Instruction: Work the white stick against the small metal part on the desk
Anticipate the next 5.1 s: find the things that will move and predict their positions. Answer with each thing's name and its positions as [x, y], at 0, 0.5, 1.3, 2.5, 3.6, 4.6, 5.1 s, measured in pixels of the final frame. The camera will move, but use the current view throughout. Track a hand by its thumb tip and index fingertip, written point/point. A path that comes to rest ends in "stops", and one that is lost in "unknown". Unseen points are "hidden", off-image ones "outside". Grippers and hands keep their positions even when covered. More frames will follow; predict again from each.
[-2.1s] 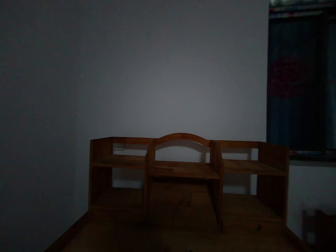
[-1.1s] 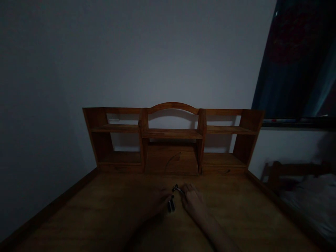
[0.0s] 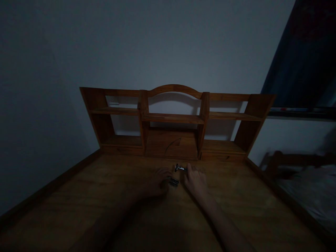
metal razor handle: [182, 169] [182, 168] [174, 176] [175, 175] [173, 173] [177, 169] [179, 169]
razor blade cartridge: [176, 167] [177, 166] [168, 173] [168, 172] [167, 173] [166, 174] [170, 177]
left hand: [167, 188]/[175, 178] [169, 181]/[171, 174] [168, 171]/[172, 170] [167, 171]/[170, 172] [161, 163]/[172, 169] [166, 174]/[171, 169] [173, 184]/[180, 176]
right hand: [188, 174]/[188, 167] [188, 174]/[187, 165] [172, 177]/[173, 176] [173, 175]/[174, 179] [175, 171]/[174, 179] [179, 168]/[176, 174] [181, 167]/[179, 176]

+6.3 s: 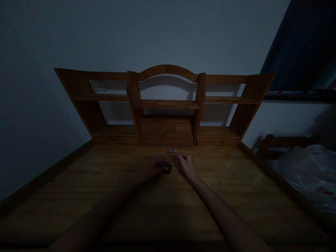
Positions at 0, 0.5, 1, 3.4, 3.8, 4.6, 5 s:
metal razor handle: [175, 153] [174, 153] [182, 149] [179, 155] [179, 155] [180, 152] [180, 150]
white stick: [134, 175] hidden hidden [168, 153] [169, 150] [165, 147] [164, 147]
tray of dark razor cartridges: [167, 169] [167, 170] [164, 177] stops
left hand: [168, 168]/[171, 163] [168, 169]/[171, 162] [162, 159]/[162, 155] [163, 158]/[166, 155] [162, 156]/[166, 151] [158, 153]/[162, 149] [157, 153]/[162, 152]
right hand: [177, 151]/[174, 159] [176, 152]/[174, 160] [181, 150]/[181, 156] [177, 154]/[174, 153] stops

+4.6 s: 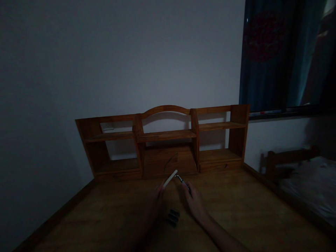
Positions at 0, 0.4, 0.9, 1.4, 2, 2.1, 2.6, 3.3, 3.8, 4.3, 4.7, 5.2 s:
right hand: [185, 184]/[181, 185] [186, 183]/[182, 185] [187, 182]/[182, 185] [185, 182]/[184, 194] [185, 180]/[187, 194] [186, 181]/[187, 194] [186, 182]/[187, 195] [188, 182]/[185, 187] stops

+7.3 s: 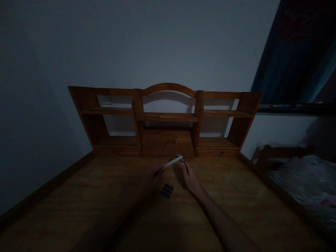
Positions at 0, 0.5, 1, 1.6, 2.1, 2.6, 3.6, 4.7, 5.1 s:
white stick: [172, 160] [172, 160] [170, 158] [166, 156] [166, 157] [168, 157] [166, 154] [167, 156] [171, 159]

